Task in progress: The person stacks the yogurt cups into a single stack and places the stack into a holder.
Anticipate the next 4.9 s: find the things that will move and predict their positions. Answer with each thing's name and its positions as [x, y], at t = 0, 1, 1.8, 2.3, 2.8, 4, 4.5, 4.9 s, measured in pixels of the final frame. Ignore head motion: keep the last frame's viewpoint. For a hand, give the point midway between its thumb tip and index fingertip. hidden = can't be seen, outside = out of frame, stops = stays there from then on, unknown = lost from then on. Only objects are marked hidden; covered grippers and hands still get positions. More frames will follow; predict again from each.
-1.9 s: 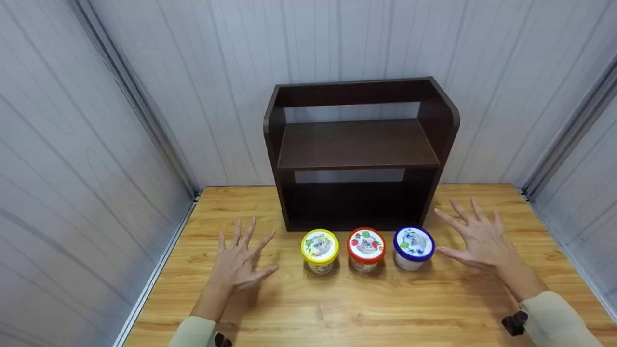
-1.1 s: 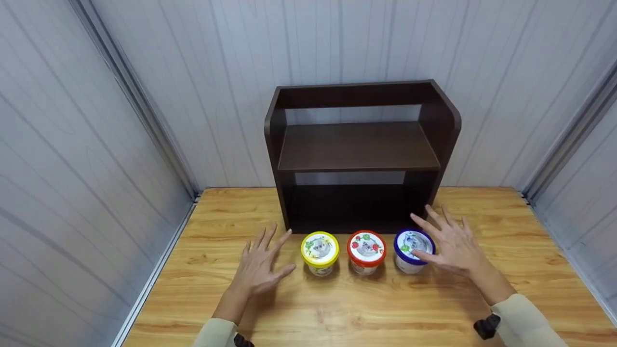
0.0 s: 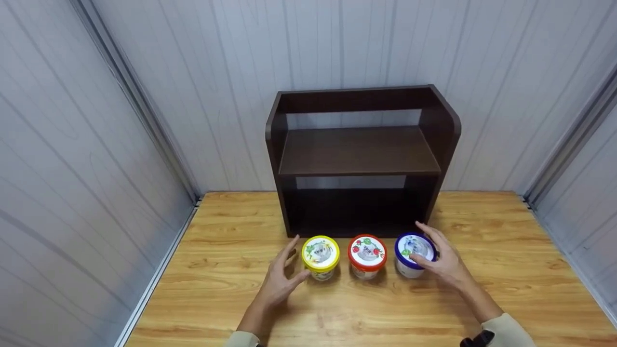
blue-lidded yogurt cup: [414, 254] [414, 255] [414, 255] [416, 251] [415, 241] [398, 227] [382, 226] [368, 227]
right hand: [410, 238] [409, 251] [412, 249] [413, 245] [412, 236] [396, 223] [380, 223] [364, 222]

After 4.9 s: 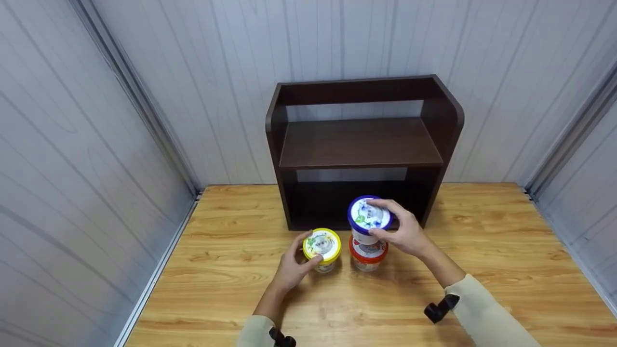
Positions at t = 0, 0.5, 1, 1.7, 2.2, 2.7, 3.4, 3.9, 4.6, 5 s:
blue-lidded yogurt cup: [369, 219] [352, 220] [340, 221] [330, 227] [325, 230] stops
yellow-lidded yogurt cup: [322, 250] [321, 250] [321, 251] [323, 258] stops
right hand: [365, 215] [348, 216] [337, 217] [327, 222] [322, 226] [319, 227] [317, 226] [319, 225] [337, 221] [348, 218]

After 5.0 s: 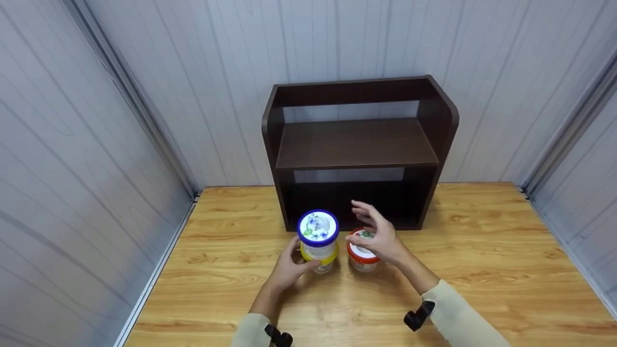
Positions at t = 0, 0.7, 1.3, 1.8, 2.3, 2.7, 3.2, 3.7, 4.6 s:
red-lidded yogurt cup: [362, 252] [362, 252] [362, 252] [369, 250] [361, 248] [362, 247] [366, 247] [364, 242] [366, 228]
right hand: [345, 218] [366, 221] [371, 233] [367, 241] [362, 245] [362, 245] [361, 245] [362, 240] [363, 227]

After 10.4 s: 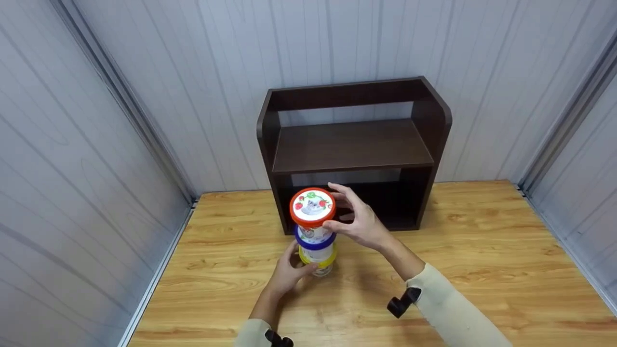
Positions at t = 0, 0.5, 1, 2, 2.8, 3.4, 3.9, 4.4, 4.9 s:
left hand: [308, 247] [308, 247] [309, 247] [308, 247] [309, 247] [308, 247] [309, 248] [308, 248] [293, 239]
right hand: [321, 202] [332, 207] [336, 221] [335, 249] [330, 253] [326, 249] stops

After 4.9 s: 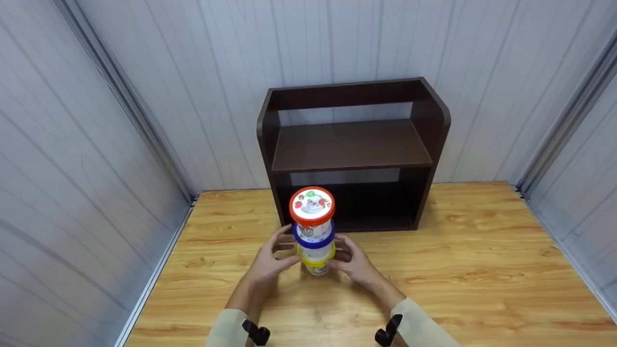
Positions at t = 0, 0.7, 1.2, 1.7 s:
left hand: [292, 238] [272, 208] [264, 182] [262, 155]

